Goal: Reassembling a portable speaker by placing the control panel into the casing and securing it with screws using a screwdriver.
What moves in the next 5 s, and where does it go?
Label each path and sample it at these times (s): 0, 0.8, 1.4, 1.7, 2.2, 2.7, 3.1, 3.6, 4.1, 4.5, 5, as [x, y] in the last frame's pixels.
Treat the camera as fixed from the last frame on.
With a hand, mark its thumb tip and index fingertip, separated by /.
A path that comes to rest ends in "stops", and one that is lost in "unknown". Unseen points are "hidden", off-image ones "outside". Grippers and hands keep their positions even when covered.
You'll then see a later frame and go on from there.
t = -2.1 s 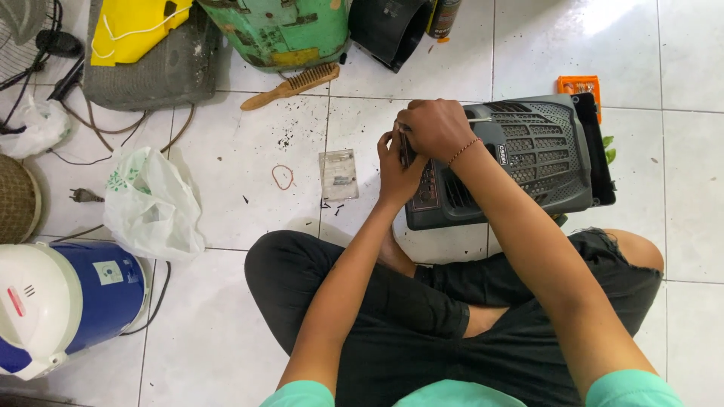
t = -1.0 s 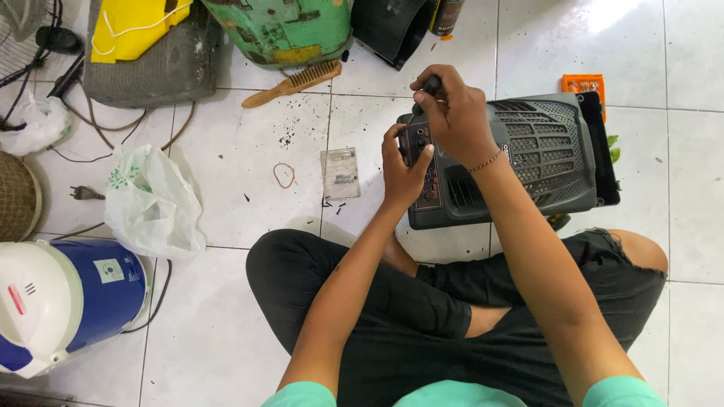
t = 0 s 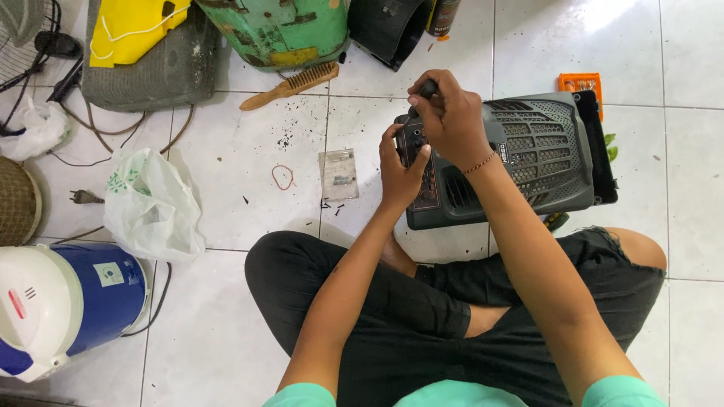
black-handled screwdriver: [421, 98] [423, 99] [422, 95] [420, 97] [417, 98] [414, 100] stops
right hand: [413, 99]/[418, 86] [417, 98]/[422, 84] [413, 91]/[421, 75] [402, 96]/[422, 81] [410, 105]/[409, 80] [412, 104]/[399, 75] [405, 106]/[397, 82] [416, 105]/[398, 77] [420, 100]/[402, 73] [404, 99]/[395, 80] [400, 97]/[395, 78]

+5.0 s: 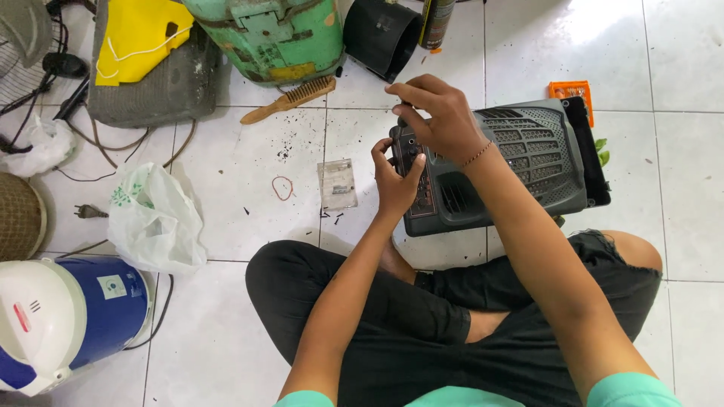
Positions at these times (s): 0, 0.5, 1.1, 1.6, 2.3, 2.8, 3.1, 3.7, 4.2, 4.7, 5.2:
black-handled screwdriver: [404, 111] [405, 109] [396, 106] [403, 108] [396, 112] [402, 110] [399, 110] [397, 116] [469, 244] [475, 255] [474, 253]
left hand: [422, 156]/[391, 142] [421, 155]/[392, 141] [419, 158]/[393, 139] [421, 154]/[394, 137] [421, 156]/[392, 140] [422, 154]/[395, 139] [422, 154]/[393, 138] [413, 161]/[392, 135] [318, 169]/[321, 164] [315, 194]/[319, 191] [311, 195]/[314, 191]
right hand: [395, 107]/[388, 89] [399, 107]/[398, 88] [396, 112]/[392, 86] [391, 111]/[381, 79] [397, 116]/[376, 84] [399, 108]/[389, 86] [401, 109]/[388, 86] [400, 122]/[385, 90] [477, 226]/[474, 200] [483, 236]/[477, 220] [484, 236]/[477, 220]

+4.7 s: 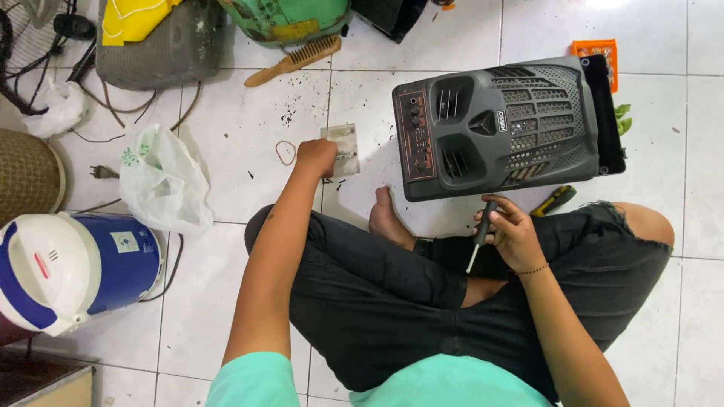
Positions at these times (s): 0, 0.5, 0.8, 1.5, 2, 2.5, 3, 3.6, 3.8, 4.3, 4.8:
black-handled screwdriver: [482, 232] [481, 230] [482, 231] [484, 232] [483, 231] [483, 232] [485, 232] [485, 232] [493, 240] [500, 219] [481, 209]
small black screw: hidden hidden hidden hidden hidden hidden hidden hidden hidden [490, 199] [458, 193]
left hand: [322, 168]/[326, 165] [318, 170]/[322, 166] [315, 164]/[317, 163] [324, 165]/[326, 164] [323, 169]/[325, 165] [323, 162]/[325, 163] [323, 158]/[325, 160] [331, 161]/[331, 167] [337, 163]/[337, 162] [486, 193]/[482, 200] [466, 183]/[452, 193]
right hand: [491, 212]/[486, 196] [491, 212]/[486, 196] [493, 213]/[487, 197] [495, 213]/[489, 197] [495, 212]/[488, 196] [496, 213]/[489, 197] [496, 213]/[489, 197] [496, 212]/[488, 195] [493, 215]/[478, 201] [481, 197]/[491, 195] [469, 183]/[470, 184]

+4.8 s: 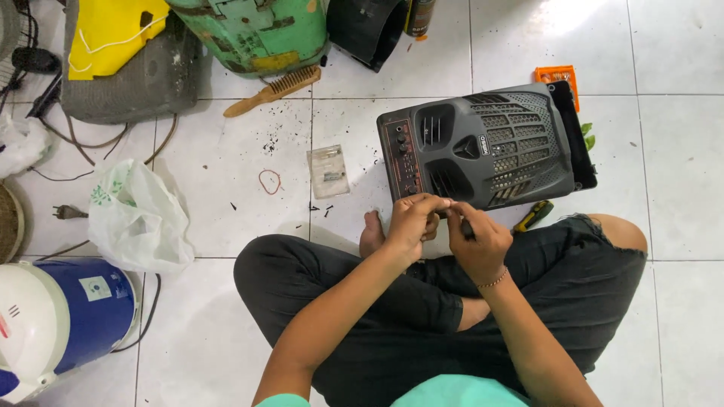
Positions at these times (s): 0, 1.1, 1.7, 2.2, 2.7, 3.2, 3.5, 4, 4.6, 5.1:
black-handled screwdriver: [465, 226] [415, 114] [443, 118] [464, 121] stops
left hand: [449, 202]/[437, 212] [409, 156]/[386, 161] stops
right hand: [452, 202]/[454, 202] [413, 119]/[413, 116] [416, 119]/[405, 117] [415, 122]/[411, 117] [412, 124]/[410, 120] [414, 125]/[411, 117] [413, 129]/[407, 122] [413, 124]/[408, 118] [416, 128]/[405, 117] [417, 131]/[408, 122]

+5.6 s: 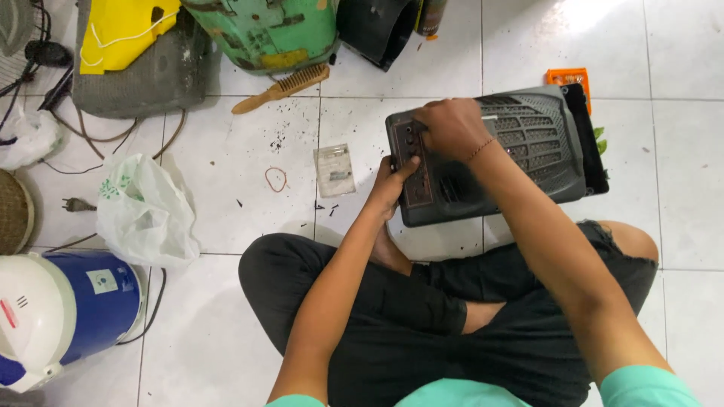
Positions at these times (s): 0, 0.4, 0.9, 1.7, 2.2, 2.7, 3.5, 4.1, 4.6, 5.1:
black-handled screwdriver: [481, 118] [462, 122] [481, 121] [444, 147] [435, 209] stops
left hand: [417, 154]/[400, 157] [420, 153]/[398, 156] [421, 151]/[398, 155] [419, 154]/[399, 157] [417, 159]/[409, 161] [420, 158]/[408, 159] [419, 157]/[405, 158] [418, 159]/[405, 157] [418, 175]/[396, 158] [419, 176]/[397, 158]
right hand: [427, 129]/[421, 123] [427, 123]/[425, 120] [428, 128]/[420, 116] [434, 150]/[426, 143] [424, 204]/[418, 199] stops

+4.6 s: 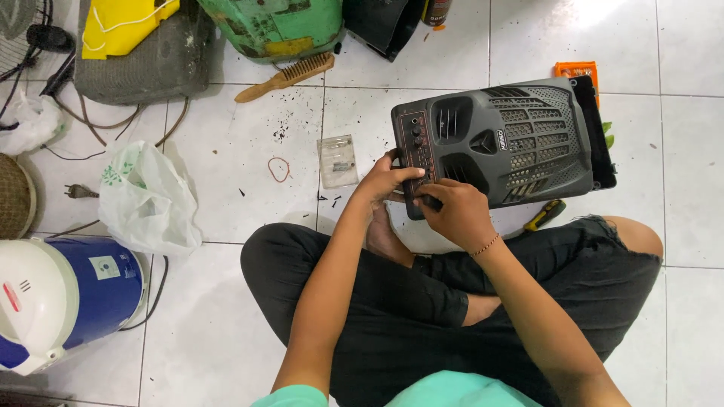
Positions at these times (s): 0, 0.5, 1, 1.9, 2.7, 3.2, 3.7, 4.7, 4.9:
black-handled screwdriver: [433, 202] [432, 204] [430, 204] [461, 171] [452, 174] [451, 173] [442, 173] [436, 179] [432, 175]
left hand: [421, 170]/[399, 153] [422, 171]/[400, 153] [422, 171]/[399, 152] [410, 193]/[397, 152] stops
right hand: [424, 202]/[420, 194] [426, 200]/[417, 193] [424, 198]/[418, 193] [457, 172]/[460, 161] [447, 172]/[452, 159] [446, 171]/[451, 159] [433, 172]/[441, 157] [425, 183]/[423, 160] [432, 174]/[420, 156]

